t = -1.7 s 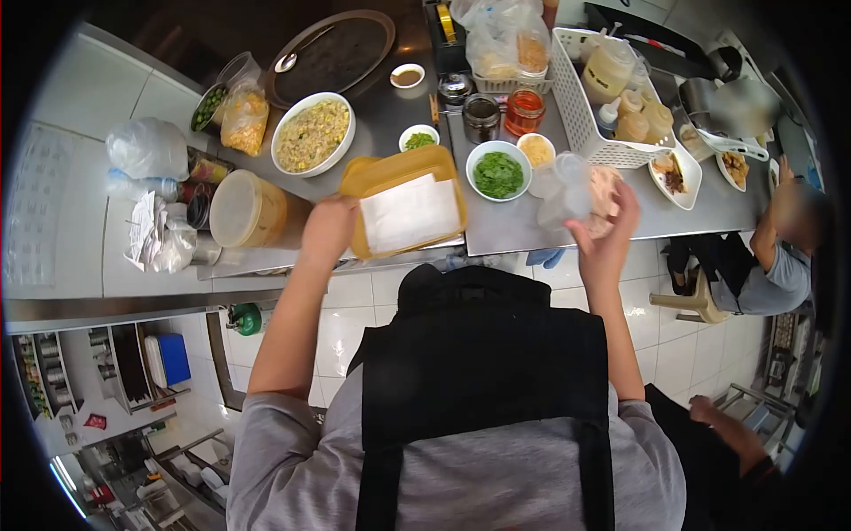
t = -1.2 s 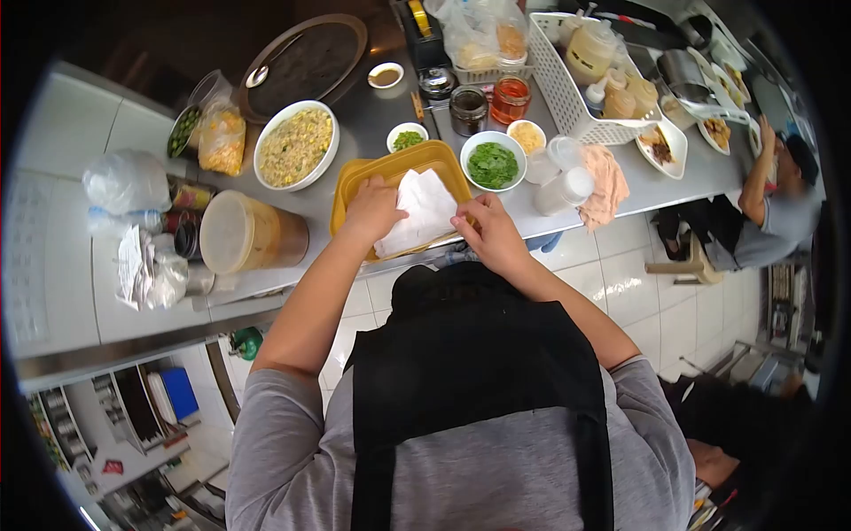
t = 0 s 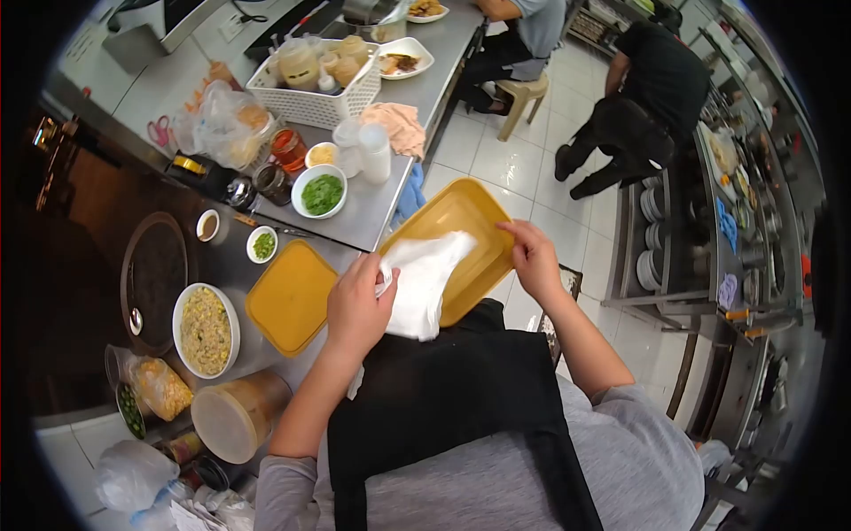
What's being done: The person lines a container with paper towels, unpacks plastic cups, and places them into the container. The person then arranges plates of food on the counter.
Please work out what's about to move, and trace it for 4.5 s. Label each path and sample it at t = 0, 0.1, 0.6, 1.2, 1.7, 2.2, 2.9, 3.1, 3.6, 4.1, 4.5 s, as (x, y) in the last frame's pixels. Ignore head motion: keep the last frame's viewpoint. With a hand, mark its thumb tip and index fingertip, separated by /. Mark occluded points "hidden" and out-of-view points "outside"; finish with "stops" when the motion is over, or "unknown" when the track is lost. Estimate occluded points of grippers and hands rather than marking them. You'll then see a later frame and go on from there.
yellow plastic container: (445, 254) (468, 230) (583, 245) (667, 269) (528, 233) (452, 208) (497, 204) (508, 197) (519, 200) (517, 209) (507, 201)
white paper towels: (423, 279) (443, 255) (573, 211) (586, 238) hidden hidden hidden hidden hidden hidden hidden
peach cloth: (396, 127) (396, 127) (396, 127) (396, 127) (396, 127) (387, 124) (484, 198) (496, 191) (508, 232) (518, 206) (511, 229)
left hand: (394, 282)/(385, 277) (411, 278)/(408, 264) (528, 213)/(558, 175) (566, 230)/(575, 228) (497, 219)/(497, 222) (418, 231)/(425, 227) (463, 220)/(461, 211) (478, 218)/(474, 207) (491, 221)/(484, 207) (496, 233)/(486, 219) (483, 234)/(472, 211)
right hand: (517, 243)/(501, 223) (534, 239)/(528, 206) (610, 272)/(614, 254) (673, 300)/(675, 290) (562, 241)/(552, 231) (396, 126)/(382, 113) (464, 209)/(458, 197) (489, 202)/(489, 188) (489, 239)/(491, 238) (511, 200)/(525, 190) (473, 246)/(484, 249)

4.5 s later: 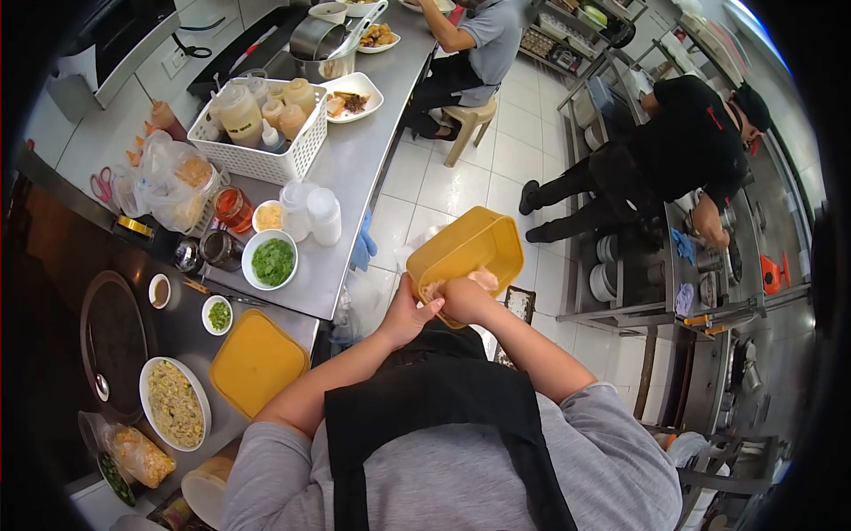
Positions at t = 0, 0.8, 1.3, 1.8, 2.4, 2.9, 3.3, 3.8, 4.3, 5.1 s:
yellow plastic container: (465, 263) (412, 229) (477, 157) (481, 180) (359, 312) (290, 377) (282, 372) (277, 383) (278, 380) (269, 385)
white paper towels: hidden hidden (407, 192) (478, 174) (370, 304) (303, 373) (295, 381) (293, 385) (295, 390) (286, 386)
peach cloth: (468, 281) (336, 164) (345, 161) stops
left hand: (442, 300)/(428, 272) (388, 252)/(396, 251) (422, 205)/(409, 197) (456, 169)/(455, 139) (356, 302)/(339, 298) (276, 369)/(278, 371) (265, 370)/(265, 372) (260, 378)/(261, 373) (261, 376)/(254, 366) (296, 412)/(275, 393)
right hand: (431, 307)/(442, 306) (363, 153)/(359, 150) (502, 140)/(492, 120) (504, 149)/(492, 158) (383, 254)/(367, 248) (291, 328)/(272, 310) (292, 351)/(286, 338) (278, 357)/(268, 349) (278, 360)/(265, 350) (284, 364)/(278, 356)

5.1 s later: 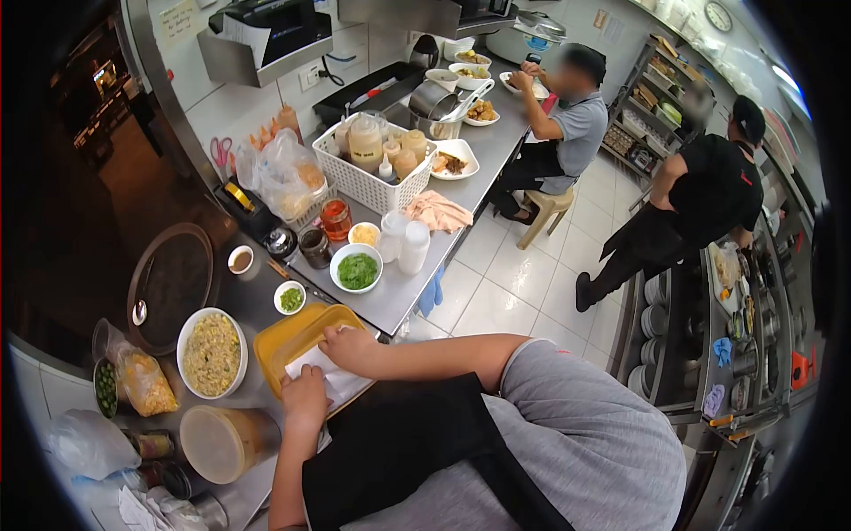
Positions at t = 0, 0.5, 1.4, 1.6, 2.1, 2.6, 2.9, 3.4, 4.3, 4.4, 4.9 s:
white paper towels: (330, 376) (335, 369) (334, 369) (331, 361) (333, 361) (326, 359) (323, 357) (325, 364) (324, 360) (324, 362) (316, 348)
left hand: (328, 402)/(317, 378) (326, 399)/(310, 373) (329, 394)/(298, 352) (327, 380)/(308, 344) (327, 366)/(307, 336) (339, 373)/(315, 350) (340, 376)/(314, 352) (320, 374)/(309, 352) (334, 391)/(312, 363) (330, 389)/(310, 364) (325, 382)/(292, 354)
right hand: (337, 356)/(334, 348) (353, 355)/(343, 345) (336, 347)/(333, 337) (327, 335)/(322, 321) (330, 327)/(319, 318) (331, 331)/(325, 326) (347, 349)/(341, 344) (335, 351)/(324, 343) (359, 369)/(315, 343) (354, 368)/(312, 343) (379, 337)/(341, 325)

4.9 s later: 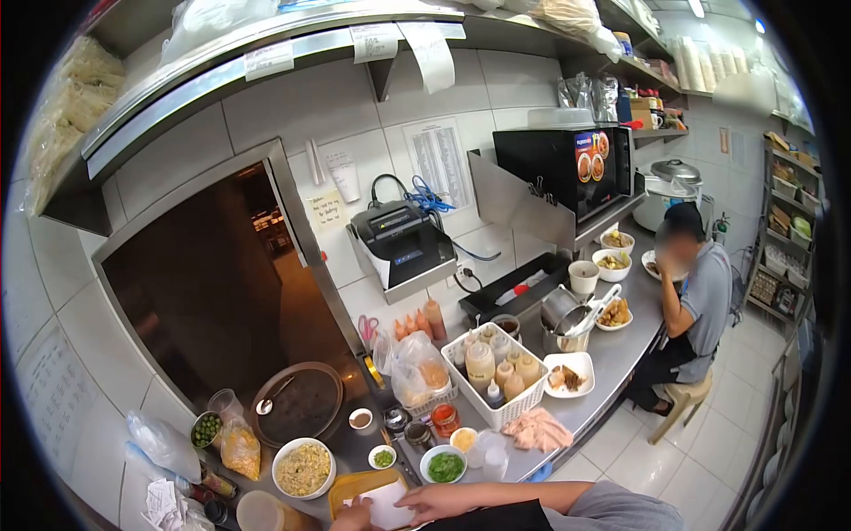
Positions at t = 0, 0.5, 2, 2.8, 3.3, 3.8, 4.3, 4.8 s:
left hand: (381, 529)/(368, 499) (366, 498)/(339, 469) outside outside outside outside outside outside
right hand: (416, 523)/(395, 504) (536, 463)/(511, 462) outside outside outside/(509, 529) outside outside outside

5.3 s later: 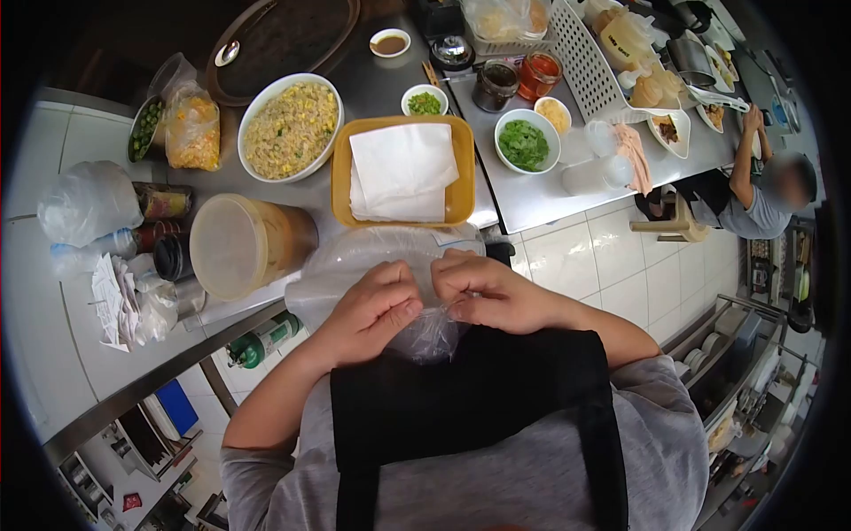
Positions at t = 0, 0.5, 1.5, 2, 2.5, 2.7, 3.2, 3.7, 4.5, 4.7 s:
clear plastic bag of cups: (392, 285) (399, 285) (408, 273) (400, 283) (397, 290) (390, 285) (380, 273) (372, 270) (394, 309) (389, 306)
tall stack of clear lidded cups: hidden hidden (415, 313) (401, 337) (387, 336) (388, 349) (369, 316) (363, 291) (385, 266) (395, 255)
left hand: (410, 303)/(400, 309) (381, 344)/(353, 347) (397, 345)/(400, 295) (370, 367)/(390, 316) (371, 379)/(352, 316) (369, 390)/(356, 323) (356, 389)/(321, 302) (350, 324)/(387, 278) (390, 333)/(413, 212) (386, 301)/(420, 202)
right hand: (452, 306)/(466, 305) (473, 327)/(497, 303) (478, 330)/(512, 322) (463, 348)/(444, 308) (479, 392)/(429, 310) (446, 371)/(396, 310) (418, 340)/(381, 284) (395, 320)/(392, 269) (401, 320)/(385, 241) (405, 311)/(390, 236)

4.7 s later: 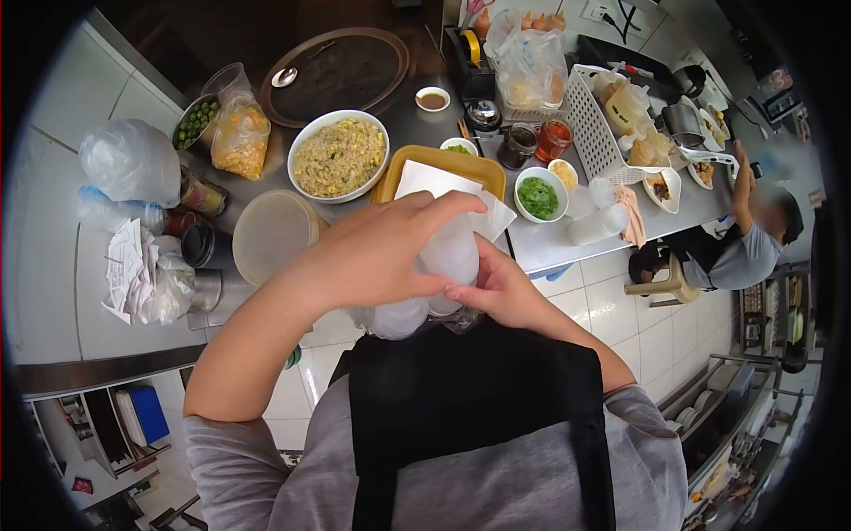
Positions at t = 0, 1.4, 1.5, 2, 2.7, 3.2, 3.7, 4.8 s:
white paper towels: (459, 190) (459, 190) (459, 190) (459, 190) (467, 198) (453, 199) (426, 195) (426, 175)
clear plastic bag of cups: (420, 313) (438, 282) stops
tall stack of clear lidded cups: (447, 252) (535, 186) (544, 190) (587, 217) (581, 216) (521, 176) (466, 185) (464, 202)
left hand: (439, 285)/(478, 205) (525, 130)/(523, 139) (528, 146)/(515, 142) (446, 232)/(446, 227) (433, 177)/(443, 177) (428, 184)/(443, 179) (425, 219)/(435, 185) (443, 205)/(456, 197)
right hand: (445, 305)/(436, 244) (599, 168)/(570, 124) (604, 177)/(570, 139) (632, 209)/(595, 181) (626, 202)/(590, 176) (558, 150)/(526, 138) (456, 164)/(466, 155) (505, 208)/(539, 172)

